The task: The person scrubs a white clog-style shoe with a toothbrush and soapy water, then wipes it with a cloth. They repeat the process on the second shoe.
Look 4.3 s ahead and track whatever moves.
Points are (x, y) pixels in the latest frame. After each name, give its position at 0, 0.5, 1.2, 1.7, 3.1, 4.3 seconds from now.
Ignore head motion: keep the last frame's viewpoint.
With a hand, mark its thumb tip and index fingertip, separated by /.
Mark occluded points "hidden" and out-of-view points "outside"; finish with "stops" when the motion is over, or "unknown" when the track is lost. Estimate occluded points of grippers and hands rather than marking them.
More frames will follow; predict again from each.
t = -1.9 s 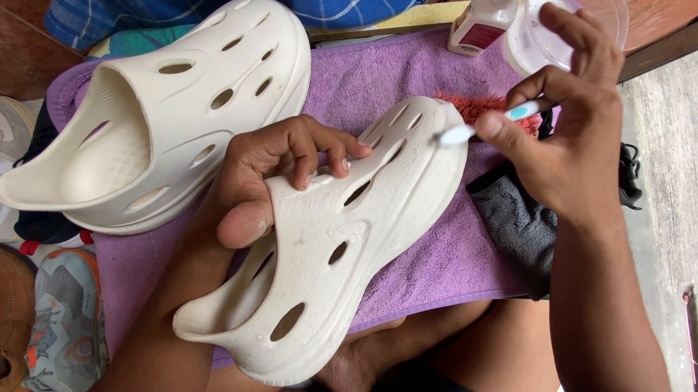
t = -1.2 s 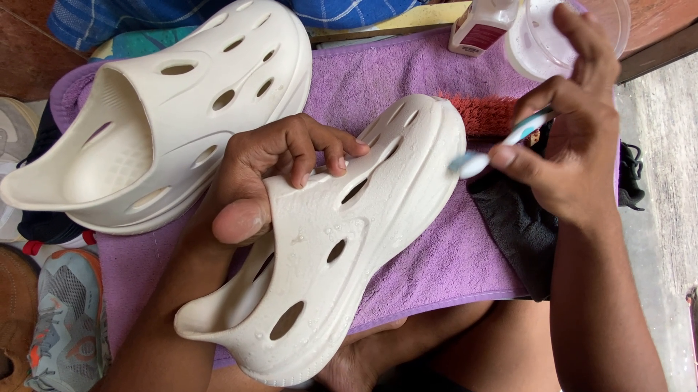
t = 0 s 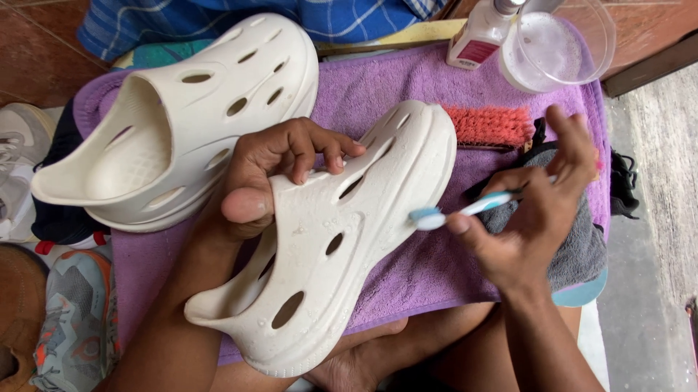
white clog shoe: (338, 234) (337, 236) (331, 238) (329, 238) (319, 241) (317, 246)
white and teal toothbrush: (487, 203) (421, 253) (400, 268) (411, 265) (394, 240) (428, 140)
left hand: (234, 214)/(296, 180) (236, 215)/(297, 181) (235, 214)/(295, 182) (231, 215)/(296, 182) (233, 216)/(295, 185) (198, 186)/(301, 187)
right hand: (458, 214)/(486, 186) (384, 279)/(423, 238) (377, 300)/(401, 256) (386, 289)/(411, 258) (346, 257)/(395, 209) (386, 154)/(445, 114)

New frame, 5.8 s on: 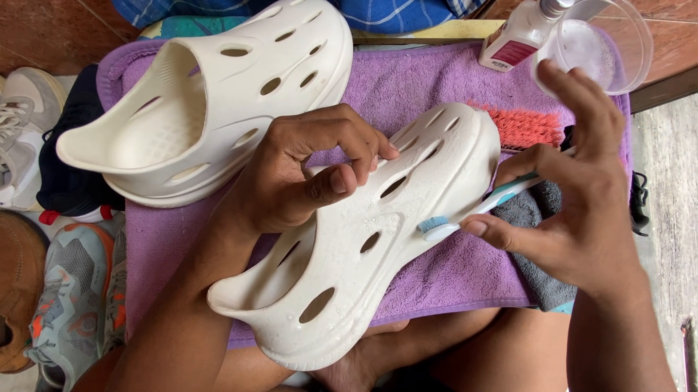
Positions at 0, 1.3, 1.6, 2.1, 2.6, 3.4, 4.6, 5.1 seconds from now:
white and teal toothbrush: (496, 197) (432, 270) (454, 249) (478, 218) (458, 224) (509, 197) (463, 142) (468, 139)
left hand: (353, 177)/(361, 185) (330, 159)/(359, 187) (332, 158)/(360, 189) (324, 160)/(355, 186) stops
right hand: (467, 223)/(491, 180) (392, 293)/(439, 249) (414, 268)/(458, 219) (441, 221)/(485, 193) (405, 238)/(453, 200) (475, 212)/(511, 181) (423, 173)/(452, 130) (420, 163)/(470, 124)

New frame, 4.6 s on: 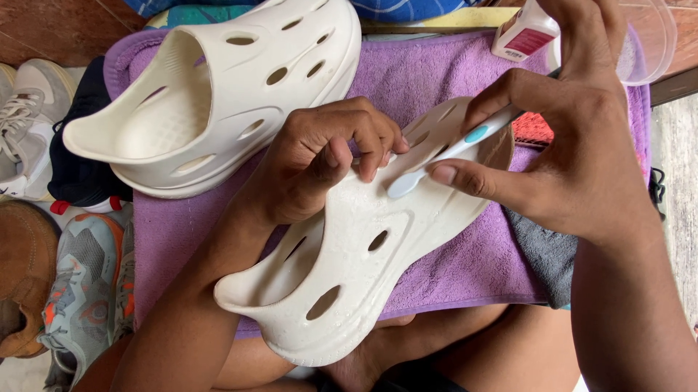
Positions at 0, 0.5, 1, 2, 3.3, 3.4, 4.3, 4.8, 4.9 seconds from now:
white and teal toothbrush: (476, 135) (474, 133) (537, 98) (581, 127) (577, 122) (562, 141) (542, 216) (588, 168) (582, 168)
left hand: (335, 152)/(366, 181) (335, 153)/(366, 181) (335, 154)/(367, 182) (335, 150)/(367, 180) (309, 124)/(348, 168) (311, 126)/(349, 169) (310, 123)/(347, 168) (309, 130)/(348, 170) (310, 131)/(347, 171)
right hand: (433, 166)/(464, 122) (430, 156)/(482, 116) (479, 108)/(550, 92) (541, 125)/(574, 116) (528, 118)/(559, 121) (517, 151)/(541, 136) (479, 222)/(506, 195) (487, 186)/(534, 160) (506, 163)/(553, 149)

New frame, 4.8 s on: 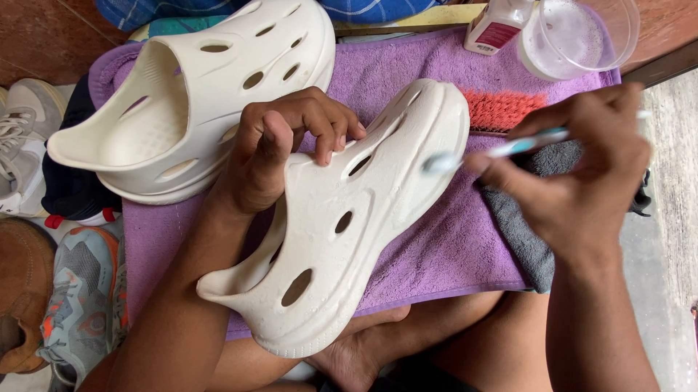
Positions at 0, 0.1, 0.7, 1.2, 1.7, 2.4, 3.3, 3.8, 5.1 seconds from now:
white clog shoe: (350, 217) (349, 218) (345, 218) (353, 222) (357, 225) (334, 225) (348, 230) (352, 221) (369, 199)
white and teal toothbrush: (521, 144) (521, 145) (466, 169) (481, 155) stops
gray microfiber cloth with black trim: (529, 218) (529, 218) (529, 218) (547, 209) (513, 203) (411, 182) (347, 312) (633, 183) (335, 294)
left hand: (271, 126)/(322, 165) (272, 127)/(322, 166) (293, 146)/(317, 162) (294, 186)/(326, 166) (318, 183)/(328, 168) (334, 176)/(353, 166) (318, 179)/(368, 152) (320, 170)/(371, 140) (325, 161)/(377, 122)
right hand: (459, 175)/(503, 147) (476, 152)/(521, 135) (487, 191)/(480, 172) (528, 211)/(585, 185) unknown

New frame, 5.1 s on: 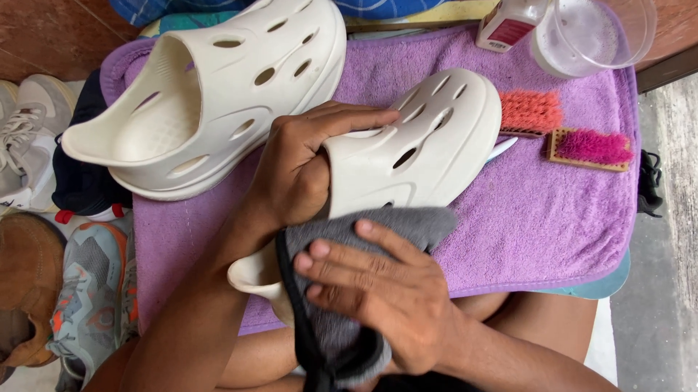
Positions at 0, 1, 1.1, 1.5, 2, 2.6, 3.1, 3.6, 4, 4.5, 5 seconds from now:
white clog shoe: (382, 194) (378, 197) (379, 198) (382, 199) (371, 209) (356, 222) (383, 193) (381, 189) (377, 172) (377, 163) (387, 152)
gray microfiber cloth with black trim: (349, 289) (356, 312) (386, 300) (482, 77) (450, 130) (427, 168) (365, 298) (466, 303) (537, 244) (558, 243) (558, 243)
left hand: (337, 155)/(391, 116) (336, 157)/(392, 121) (336, 157)/(391, 120) (338, 154)/(391, 118) (347, 140)/(376, 72) (346, 123)/(373, 116) (342, 151)/(379, 122) (340, 147)/(374, 116) (327, 135)/(358, 95) (320, 122)/(346, 74) (328, 118)/(343, 65)
right hand: (357, 369)/(309, 301) (373, 377)/(332, 374) (430, 355)/(379, 362) (468, 94)/(489, 75) (387, 169)/(393, 119) (351, 212)/(347, 145) (400, 361)/(339, 328) (489, 288)/(482, 284) (551, 213)/(574, 209) (457, 217)/(457, 181) (427, 208)/(401, 159)

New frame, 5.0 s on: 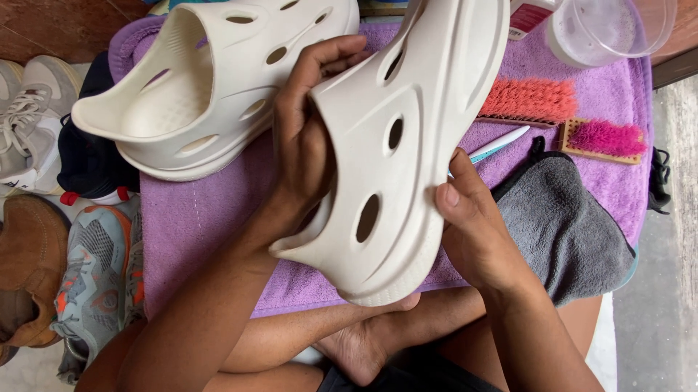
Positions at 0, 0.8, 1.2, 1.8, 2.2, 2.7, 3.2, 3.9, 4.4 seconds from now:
white clog shoe: (401, 136) (411, 119) (414, 120) (411, 118) (419, 119) (415, 119) (416, 119) (422, 120) (437, 120)
white and teal toothbrush: (485, 150) (485, 150) (512, 150) (534, 223) (577, 223) (540, 230) (514, 235) (548, 240) (557, 227)
left hand: (344, 99)/(361, 45) (358, 85)/(410, 83) (361, 87)/(398, 96) (362, 88)/(408, 94) (356, 102)/(427, 107) (360, 102)/(432, 102) (360, 105)/(420, 103) (369, 111)/(434, 107) (390, 138)/(373, 87)
right hand: (442, 193)/(414, 146) (477, 155)/(445, 171) (454, 191)/(457, 177) (507, 207)/(505, 204) (526, 199)/(556, 199) (509, 225)/(528, 205) (471, 237)/(495, 213) (482, 241)/(520, 209) (487, 232)/(516, 196)

